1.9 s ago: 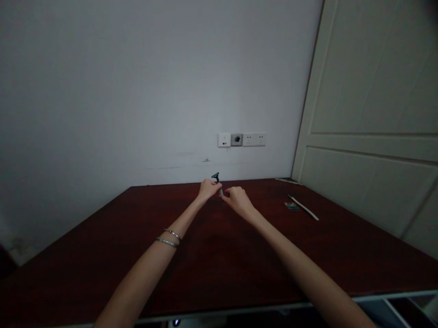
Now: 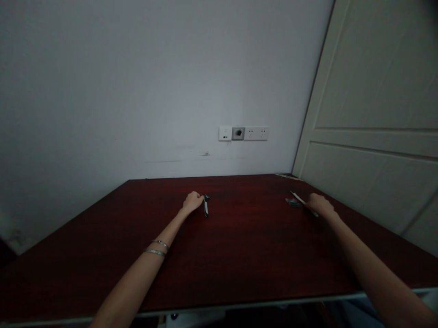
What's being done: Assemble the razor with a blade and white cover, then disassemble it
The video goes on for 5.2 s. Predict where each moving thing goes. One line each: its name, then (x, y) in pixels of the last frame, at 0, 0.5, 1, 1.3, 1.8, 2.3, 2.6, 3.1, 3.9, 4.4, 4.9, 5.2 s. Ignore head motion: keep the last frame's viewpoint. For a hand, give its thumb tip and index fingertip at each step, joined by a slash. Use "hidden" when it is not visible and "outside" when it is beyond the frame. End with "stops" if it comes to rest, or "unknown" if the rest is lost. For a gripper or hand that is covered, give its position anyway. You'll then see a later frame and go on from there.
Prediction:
white toothbrush: (305, 203) (277, 193) (226, 204) (221, 206) (218, 211) stops
green blade cartridge in clear case: (293, 202) (293, 202) (293, 202) (293, 202) (293, 202) (293, 202) (293, 202) (293, 202) (272, 191) (239, 199) (231, 200) (231, 203)
left hand: (203, 197)/(201, 203) (201, 196)/(200, 203) (201, 197)/(200, 204) (202, 198)/(200, 204) (202, 199)/(202, 204) (204, 196)/(203, 203) (210, 192)/(210, 200) (219, 193)/(220, 201) (236, 201)/(234, 192) (240, 211)/(238, 195) (233, 209)/(230, 201) (233, 210)/(228, 205)
right hand: (305, 205)/(308, 203) (279, 198)/(281, 199) (232, 208)/(231, 204) (224, 209)/(225, 205) (218, 213)/(220, 207) (241, 196)/(242, 193) (289, 197)/(288, 192) (301, 208)/(292, 192) (277, 196)/(272, 182) (247, 205)/(239, 187) (248, 205)/(248, 182) (250, 210)/(248, 188)

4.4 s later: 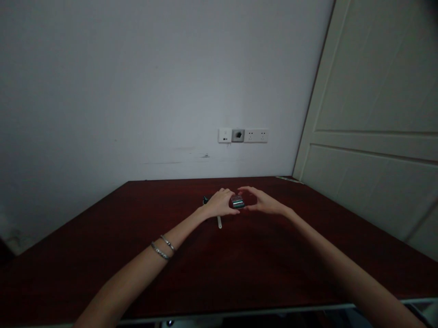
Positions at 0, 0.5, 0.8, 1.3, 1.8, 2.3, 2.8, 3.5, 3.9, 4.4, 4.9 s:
green blade cartridge in clear case: (237, 202) (231, 203) (230, 206) stops
left hand: (239, 214)/(237, 198) (232, 212)/(229, 204) (232, 214)/(228, 208) (232, 213)/(228, 198) (197, 190)/(198, 187) (190, 193)/(192, 192) (192, 196)/(193, 195) (192, 204)/(187, 199) (191, 204)/(186, 199) (189, 204)/(188, 201) (206, 207)/(200, 211)
right hand: (246, 208)/(238, 190) (247, 208)/(247, 184) (249, 214)/(247, 191) (247, 216)/(243, 193) (233, 213)/(228, 197) (231, 212)/(229, 198) (231, 212)/(229, 198) (248, 202)/(246, 194) (248, 202)/(245, 197) stops

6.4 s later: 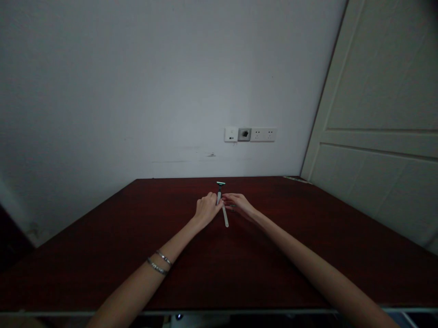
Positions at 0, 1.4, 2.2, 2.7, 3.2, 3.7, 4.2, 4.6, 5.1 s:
grey and black razor handle: (219, 196) (227, 204) (229, 208) (229, 206) (228, 207) (230, 194) (224, 188) (223, 189) (213, 186)
dark razor blade head: (221, 183) (225, 188) (224, 194) (209, 198) (211, 207) stops
left hand: (221, 201)/(217, 201) (212, 182)/(223, 187) (217, 184)/(233, 189) (206, 185)/(219, 190) (202, 185)/(214, 190) (211, 184)/(214, 185) (222, 197)/(224, 191) (225, 193)/(226, 191) (215, 189)/(217, 191)
right hand: (225, 196)/(223, 196) (222, 196)/(224, 201) (226, 196)/(227, 206) (226, 194)/(224, 205) (224, 196)/(220, 206) (228, 187)/(225, 189) (222, 188)/(223, 185) (220, 187)/(221, 185) (226, 203)/(226, 205)

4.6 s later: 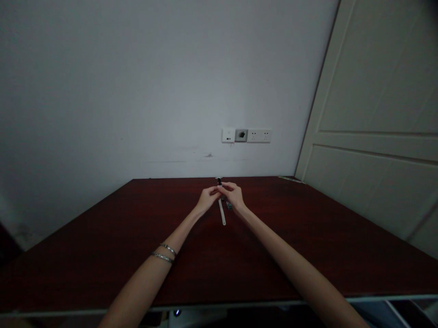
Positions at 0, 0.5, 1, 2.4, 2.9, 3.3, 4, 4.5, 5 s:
grey and black razor handle: (220, 189) (211, 186) (212, 186) (216, 193) stops
white toothbrush: (222, 210) (222, 210) (223, 210) (229, 182) (232, 184) (232, 183) (232, 182) (232, 182) (239, 182)
left hand: (223, 193)/(224, 190) (213, 188)/(215, 190) (214, 189)/(216, 191) (216, 198)/(219, 195) stops
right hand: (219, 187)/(219, 185) (223, 203)/(224, 204) (221, 211)/(221, 207) (244, 188)/(232, 179) (244, 189)/(233, 181) (245, 189)/(234, 181) (244, 188)/(234, 180) (242, 189)/(233, 180) (247, 188)/(237, 179)

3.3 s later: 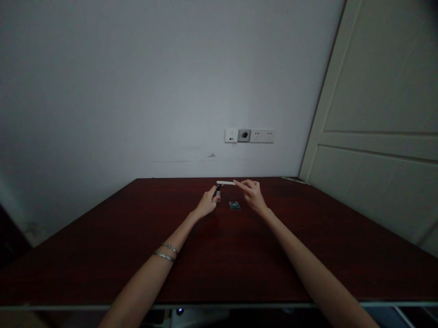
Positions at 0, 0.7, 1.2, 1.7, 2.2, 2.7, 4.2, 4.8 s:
white toothbrush: (233, 183) (234, 182) (233, 182) (239, 182) (236, 181) (233, 182) (231, 195) (230, 195)
right hand: (247, 189)/(236, 181) (247, 189)/(237, 180) (245, 189)/(235, 180) (250, 189)/(239, 179) (247, 188)/(238, 179) (245, 188)/(237, 180) (232, 198)/(229, 204) (231, 198)/(228, 207)

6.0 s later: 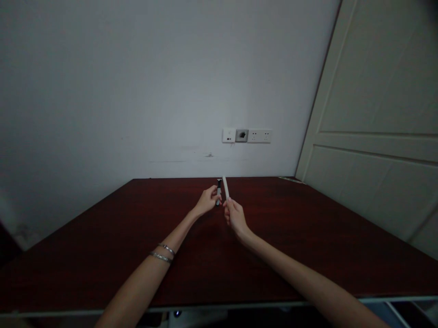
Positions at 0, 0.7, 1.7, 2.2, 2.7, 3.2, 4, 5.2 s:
white toothbrush: (227, 195) (229, 193) (228, 196) (224, 198) (224, 200) (231, 182) stops
right hand: (227, 197)/(225, 207) (229, 196)/(227, 205) (228, 201)/(225, 209) (224, 200)/(222, 209) (225, 201)/(223, 210) (235, 187)/(234, 192) (238, 187)/(238, 190) (234, 184)/(232, 187)

